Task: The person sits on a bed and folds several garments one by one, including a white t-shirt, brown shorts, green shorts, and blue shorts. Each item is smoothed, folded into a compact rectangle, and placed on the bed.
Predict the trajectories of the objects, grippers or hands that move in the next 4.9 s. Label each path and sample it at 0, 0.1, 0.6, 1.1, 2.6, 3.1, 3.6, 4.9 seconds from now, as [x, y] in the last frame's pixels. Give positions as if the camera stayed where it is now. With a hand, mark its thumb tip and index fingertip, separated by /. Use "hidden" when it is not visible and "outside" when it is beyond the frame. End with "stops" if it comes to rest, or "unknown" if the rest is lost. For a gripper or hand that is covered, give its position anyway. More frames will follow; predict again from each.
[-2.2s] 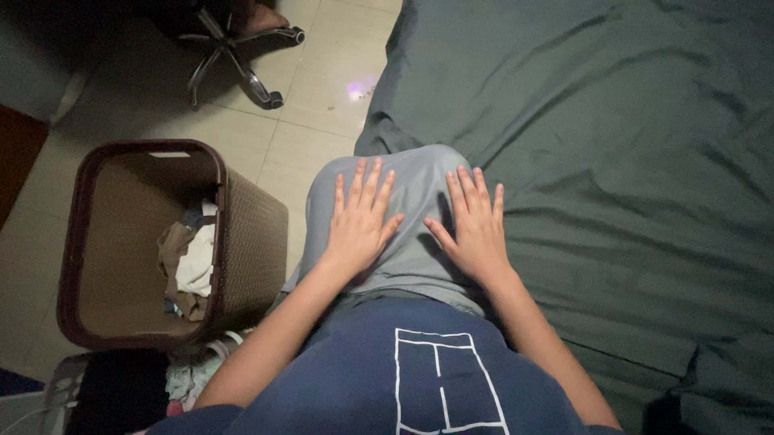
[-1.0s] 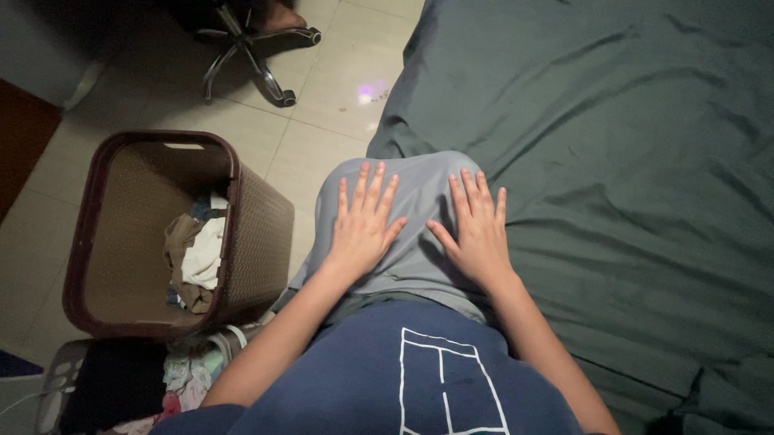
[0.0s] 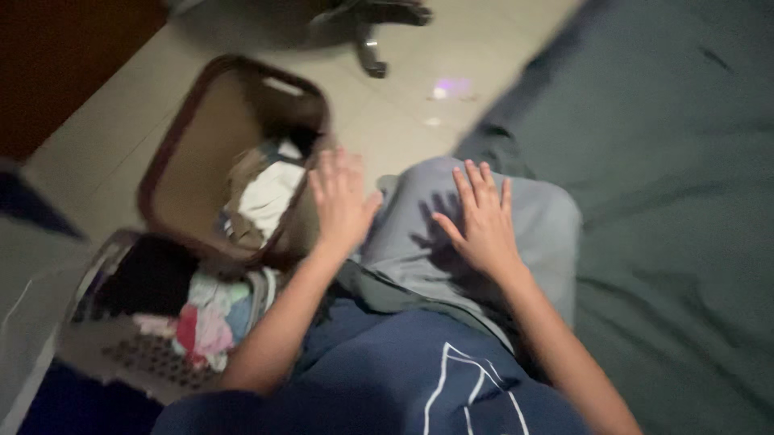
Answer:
white t-shirt with black print: [271, 197] [271, 197] [271, 197] [309, 188] outside outside outside [765, 372]
brown woven laundry basket: [239, 163] [239, 163] [266, 158] [279, 153] [474, 294] stops
left hand: [379, 198]/[356, 156] [332, 203]/[299, 170] [324, 213]/[321, 205] [292, 206]/[286, 206] outside/[768, 259] [756, 220]/outside [714, 388]/[714, 370] [624, 323]/[660, 311]
right hand: [436, 218]/[459, 169] [402, 213]/[413, 165] [341, 197]/[315, 179] [319, 212]/[327, 201] outside outside [731, 387]/[736, 382] [742, 331]/[758, 318]

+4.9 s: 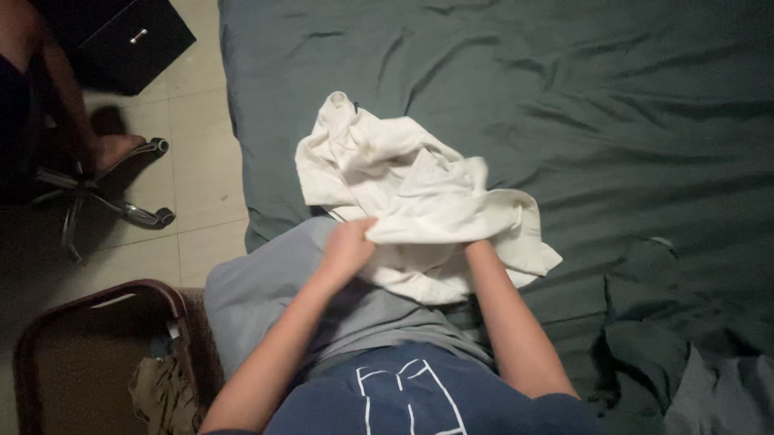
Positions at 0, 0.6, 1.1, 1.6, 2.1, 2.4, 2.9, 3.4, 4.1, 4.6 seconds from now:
white t-shirt with black print: [417, 205] [423, 207] [433, 211] [457, 208] [423, 193] [443, 198] [459, 196] [446, 187] [452, 193] [453, 195]
left hand: [376, 246]/[385, 221] [410, 251]/[425, 229] [448, 265]/[460, 240] [434, 253]/[465, 232] [363, 136]/[318, 121] [361, 216]/[347, 200] [389, 185]/[392, 170] [364, 172]/[377, 165] [424, 225]/[432, 213] [433, 230]/[432, 212]
right hand: [435, 190]/[435, 177] [440, 199]/[445, 179] [444, 205]/[448, 181] [480, 187]/[486, 162] [506, 219]/[510, 184] [573, 197]/[592, 168] [408, 212]/[405, 197] [461, 168]/[456, 163] [452, 198]/[432, 197] [481, 205]/[464, 176]

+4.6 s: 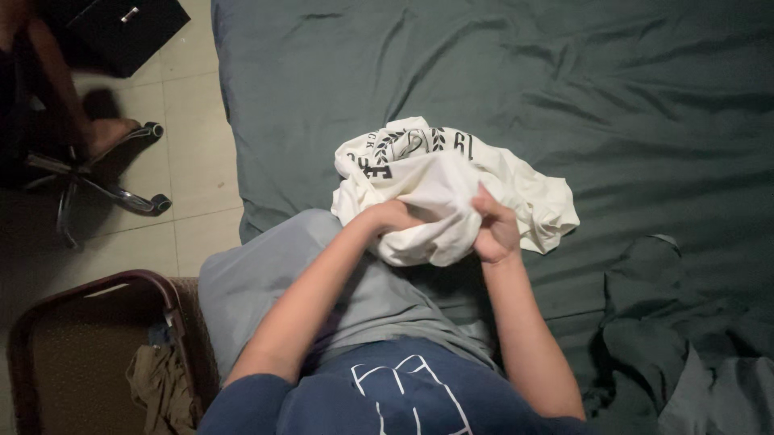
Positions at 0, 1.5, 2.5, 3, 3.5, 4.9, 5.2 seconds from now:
white t-shirt with black print: [447, 193] [394, 183] [413, 137] [410, 158] [410, 166] [400, 158] [407, 158]
left hand: [428, 229]/[427, 210] [296, 167]/[246, 127] [365, 196]/[360, 146] [343, 172]/[346, 154] [290, 172]/[287, 171] [320, 205]/[326, 191] [391, 224]/[392, 200]
right hand: [476, 203]/[458, 174] [478, 172]/[497, 153] [426, 243]/[432, 208] [536, 194]/[547, 184] [548, 208]/[546, 208] [496, 222]/[491, 208] [423, 222]/[419, 203]

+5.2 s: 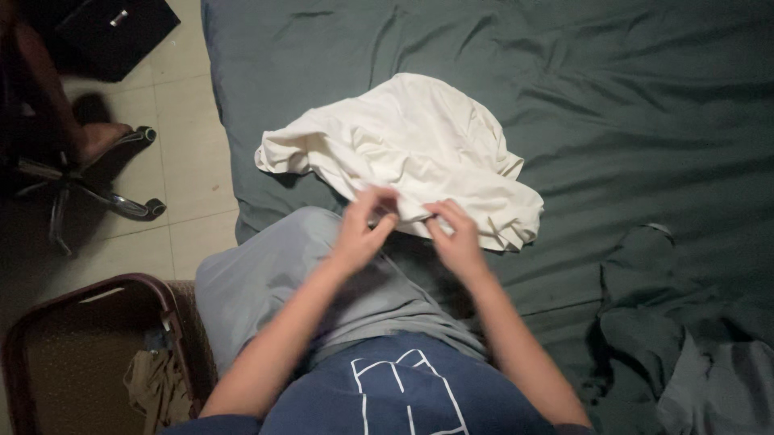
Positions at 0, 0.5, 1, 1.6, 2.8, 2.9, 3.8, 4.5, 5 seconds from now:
white t-shirt with black print: [409, 157] [433, 172] [410, 163] [391, 139] [369, 150] [362, 155] [376, 160] [378, 185] [372, 210]
left hand: [393, 223]/[393, 199] [334, 162]/[335, 145] [371, 174]/[377, 160] [335, 191]/[345, 178] [271, 179]/[273, 172] [250, 178]/[253, 183] [277, 207]/[266, 195] [232, 250]/[228, 238] [340, 140]/[321, 112]
right hand: [424, 221]/[421, 202] [460, 238]/[444, 259] [419, 182]/[424, 173] [501, 206]/[514, 184] [435, 210]/[441, 180] [446, 205]/[453, 179] [410, 245]/[434, 215] [482, 288]/[489, 267] [436, 151]/[474, 128]

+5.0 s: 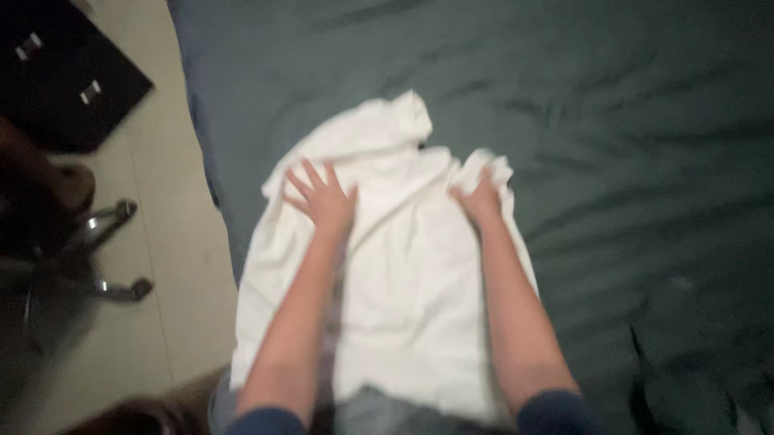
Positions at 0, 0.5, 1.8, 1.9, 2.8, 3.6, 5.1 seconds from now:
white t-shirt with black print: [393, 260] [384, 261] [417, 248] [421, 250] [420, 270] [402, 269] [395, 230]
left hand: [355, 191]/[333, 163] [341, 169]/[341, 171] [278, 170]/[264, 175] [288, 184]/[282, 181] [284, 215]/[272, 201] [294, 207]/[281, 184] [268, 322]/[258, 310]
right hand: [454, 192]/[491, 165] [453, 199]/[463, 171] [314, 222]/[325, 178] [316, 219]/[324, 179] [316, 187]/[310, 169] [475, 193]/[494, 174] [528, 269]/[513, 280]

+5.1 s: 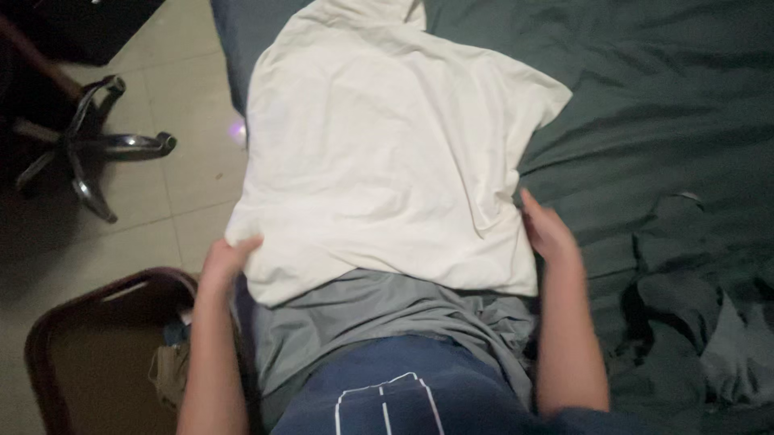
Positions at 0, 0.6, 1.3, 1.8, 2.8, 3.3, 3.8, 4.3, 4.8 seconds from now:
white t-shirt with black print: [387, 157] [363, 162] [358, 169] [378, 174] [382, 170] [381, 140] [365, 131] [379, 141] [390, 148]
left hand: [260, 250]/[251, 239] [483, 140]/[488, 140] [502, 218]/[503, 185] [266, 238]/[219, 236] [254, 277]/[256, 262] [253, 139]/[268, 137] [257, 152]/[249, 130] [243, 186]/[208, 176] [279, 197]/[248, 164]
right hand: [522, 195]/[506, 208] [515, 254]/[527, 232] [513, 268]/[528, 261] [479, 197]/[512, 170] [514, 275]/[515, 268] [516, 181]/[545, 170] [553, 167]/[557, 176] [418, 181]/[435, 155] [351, 176]/[361, 171]

